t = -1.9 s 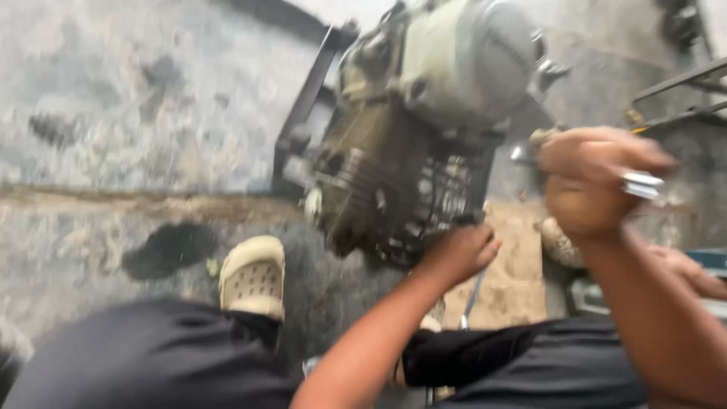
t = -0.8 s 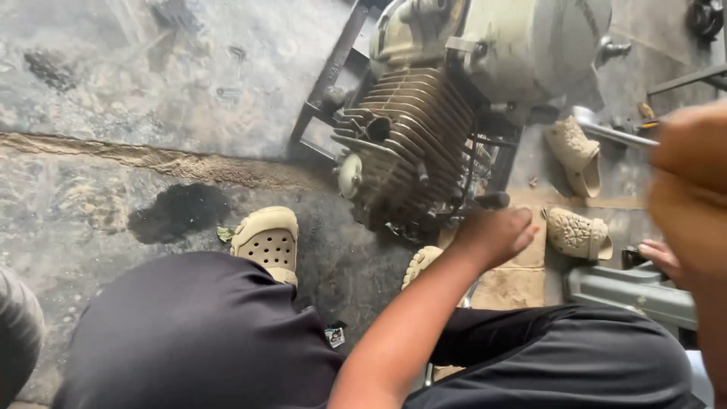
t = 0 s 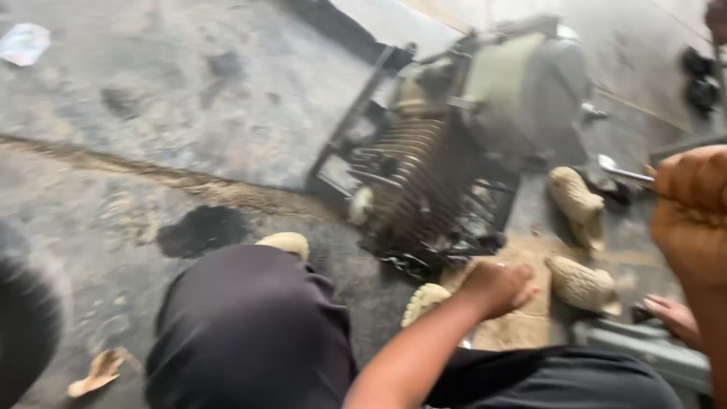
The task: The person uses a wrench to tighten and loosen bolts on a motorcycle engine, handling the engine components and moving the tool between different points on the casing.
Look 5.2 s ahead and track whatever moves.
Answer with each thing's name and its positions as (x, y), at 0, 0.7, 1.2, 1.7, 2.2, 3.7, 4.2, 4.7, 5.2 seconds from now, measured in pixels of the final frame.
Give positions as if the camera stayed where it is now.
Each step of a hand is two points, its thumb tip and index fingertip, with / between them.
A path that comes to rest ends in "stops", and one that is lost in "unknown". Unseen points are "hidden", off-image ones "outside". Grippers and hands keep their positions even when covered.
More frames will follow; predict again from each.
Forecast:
silver ring wrench: (670, 184) (544, 273) (571, 205) (521, 193) (479, 147) (451, 170) (456, 165) (455, 173) (518, 177)
left hand: (536, 289)/(526, 277) (553, 175)/(541, 180) (666, 61)/(647, 57) (572, 72)/(554, 62) (504, 60)/(473, 59) (491, 78)/(471, 77) (495, 76)/(475, 77) (495, 102)/(460, 107) (497, 151)/(465, 141)
right hand: (566, 169)/(576, 181) (521, 231)/(511, 240) (590, 170)/(566, 176) (515, 152)/(503, 161) (474, 117)/(460, 148) (453, 138)/(452, 118) (456, 129)/(449, 118) (470, 134)/(454, 156) (511, 146)/(499, 182)

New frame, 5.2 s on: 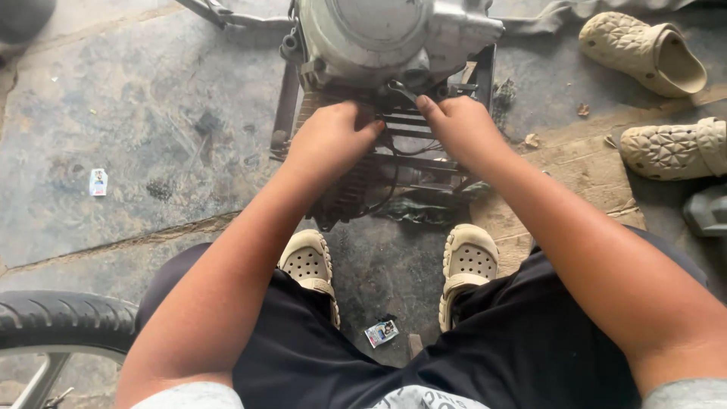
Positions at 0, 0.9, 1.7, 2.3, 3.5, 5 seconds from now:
silver ring wrench: (452, 123) (410, 154) (457, 110) (444, 138) (417, 139) (413, 148)
left hand: (380, 125)/(355, 128) (375, 139)/(345, 136) (365, 141)/(335, 135) (340, 150)/(310, 104) (341, 163)/(310, 105) (359, 164)/(329, 97)
right hand: (418, 99)/(440, 136) (414, 104)/(407, 145) (435, 101)/(445, 99) (433, 149)/(446, 118) (412, 144)/(418, 137) (391, 153)/(414, 149)

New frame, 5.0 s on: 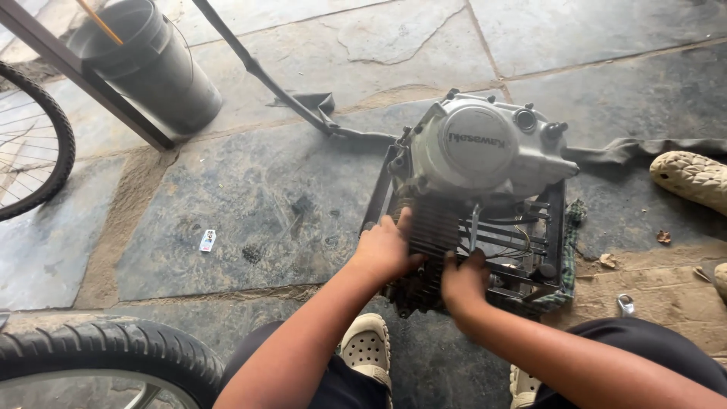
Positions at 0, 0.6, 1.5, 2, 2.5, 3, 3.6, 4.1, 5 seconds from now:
silver ring wrench: (471, 252) (535, 260) (564, 217) (552, 235) (540, 237) (517, 253) (539, 255) (580, 246) (583, 229)
left hand: (423, 262)/(402, 205) (416, 264)/(396, 209) (413, 262)/(394, 209) (411, 260)/(393, 210) (410, 261)/(390, 206) (411, 256)/(389, 205) (408, 261)/(393, 207) (401, 272)/(387, 216) (404, 269)/(385, 216)
right hand: (451, 254)/(473, 253) (522, 244)/(523, 259) (539, 210)/(546, 221) (531, 216)/(545, 242) (529, 218)/(535, 245) (516, 244)/(511, 264) (537, 251)/(538, 278) (558, 239)/(575, 264) (560, 221)/(586, 244)

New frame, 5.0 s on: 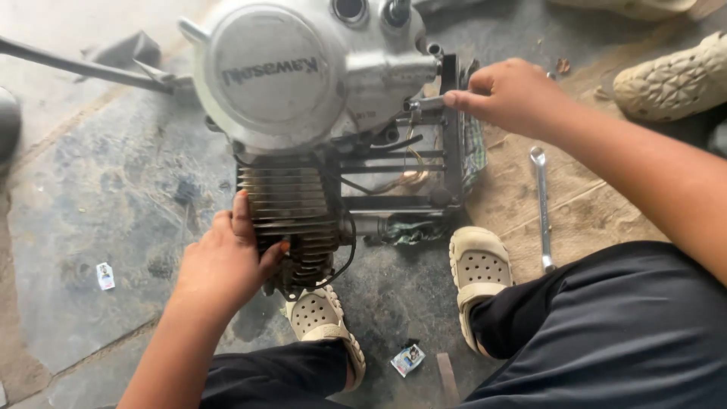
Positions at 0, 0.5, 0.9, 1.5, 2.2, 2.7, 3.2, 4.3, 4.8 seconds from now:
silver ring wrench: (477, 100) (466, 126) (470, 126) (484, 133) (481, 165) (474, 167) (465, 174) (394, 95) (447, 96)
left hand: (282, 246)/(231, 190) (279, 247)/(229, 190) (294, 247)/(236, 190) (302, 241)/(246, 196) unknown
right hand: (446, 102)/(486, 117) (436, 114)/(474, 143) (447, 115)/(474, 140) (460, 147)/(484, 157) (469, 171)/(492, 182) (467, 169)/(493, 188) (457, 174)/(474, 195) (384, 105)/(393, 96) (361, 129)/(392, 113)

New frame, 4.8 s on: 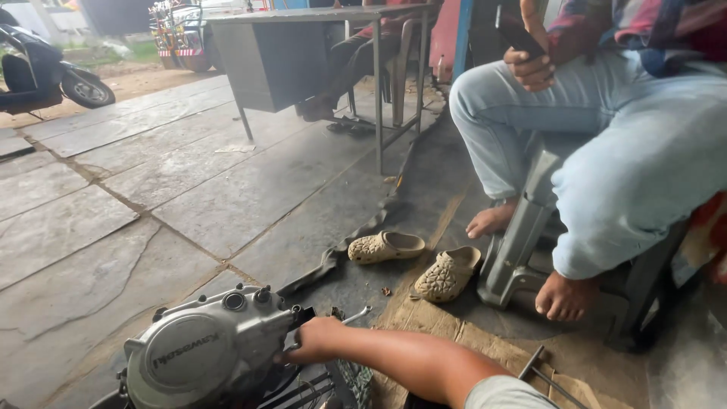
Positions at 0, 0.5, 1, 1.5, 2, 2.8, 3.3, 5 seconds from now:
silver ring wrench: (332, 325) (332, 323) (352, 346) (354, 327) (353, 337) (376, 337) (373, 335) outside
right hand: (282, 365)/(301, 351) (290, 372)/(302, 357) (317, 383)/(321, 373) (320, 371)/(322, 365) (330, 370)/(329, 365) (349, 369)/(351, 364) (354, 365)/(360, 357) outside

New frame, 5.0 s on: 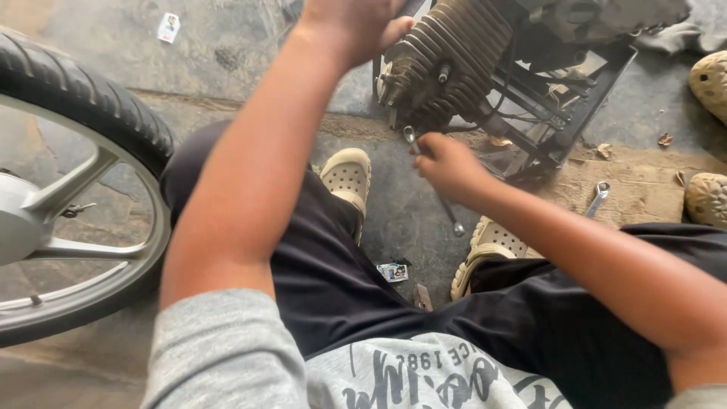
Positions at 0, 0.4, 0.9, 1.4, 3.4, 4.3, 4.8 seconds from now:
silver ring wrench: (434, 182) (425, 195) (442, 242) (423, 252) hidden (523, 237) (523, 237)
right hand: (416, 158)/(416, 148) (423, 191)/(423, 189) (457, 212)/(455, 214) (439, 213)/(437, 221) outside (476, 293)/(483, 293) (500, 265)/(493, 264)

